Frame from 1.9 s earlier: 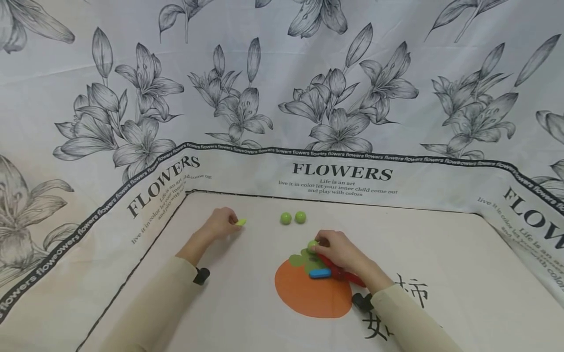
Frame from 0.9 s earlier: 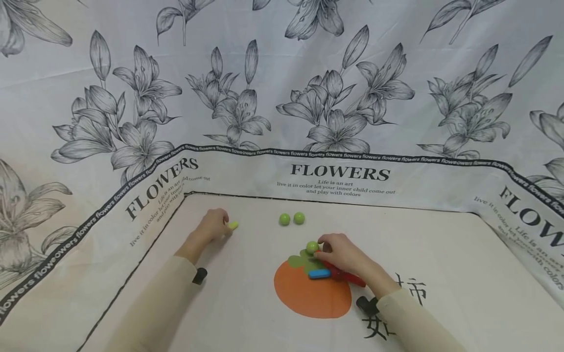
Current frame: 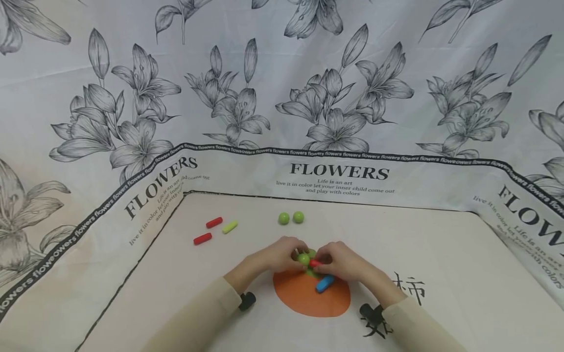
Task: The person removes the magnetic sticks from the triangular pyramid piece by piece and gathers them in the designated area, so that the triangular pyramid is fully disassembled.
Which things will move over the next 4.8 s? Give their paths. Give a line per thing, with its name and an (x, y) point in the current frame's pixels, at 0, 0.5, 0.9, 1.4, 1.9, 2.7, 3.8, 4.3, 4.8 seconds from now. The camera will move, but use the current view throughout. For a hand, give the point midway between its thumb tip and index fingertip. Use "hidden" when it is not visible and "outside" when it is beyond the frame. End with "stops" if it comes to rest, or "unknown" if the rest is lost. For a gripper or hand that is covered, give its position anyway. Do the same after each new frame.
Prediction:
green magnetic ball: (303, 259) (295, 252) (276, 230) (271, 217) stops
blue magnetic stick: (324, 284) (327, 283) (327, 283) (321, 281) (320, 278) (319, 274) (283, 260) (228, 241) (222, 242)
left hand: (316, 260) (309, 255) (289, 232) (283, 217) (278, 217) (322, 274) (291, 262) (237, 244) (234, 242)
right hand: (321, 267) (324, 269) (326, 269) (320, 266) (328, 265) (339, 268) stops

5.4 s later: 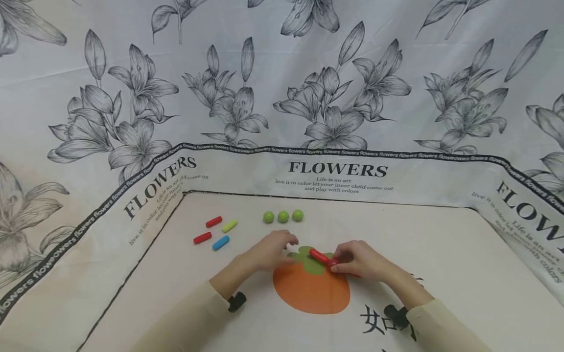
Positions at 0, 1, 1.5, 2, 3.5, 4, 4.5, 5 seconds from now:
red magnetic stick: (319, 256) (320, 260) (294, 245) (253, 234) (246, 238) stops
red magnetic stick: (353, 275) hidden hidden hidden (338, 285) (329, 283) (320, 269) (295, 262)
left hand: (305, 252) (326, 263) (303, 249) (263, 237) (294, 253) (320, 277) (325, 277) (302, 268)

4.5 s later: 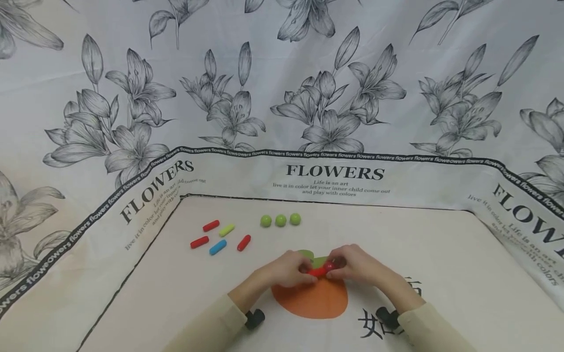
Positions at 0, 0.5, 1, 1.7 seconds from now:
red magnetic stick: (317, 272) (292, 265) (246, 255) (246, 256)
red magnetic ball: (330, 267) (327, 267) (327, 266) (319, 227)
left hand: (322, 280) (299, 271) (254, 260) (252, 261)
right hand: (333, 272) (332, 271) (332, 271) (325, 228)

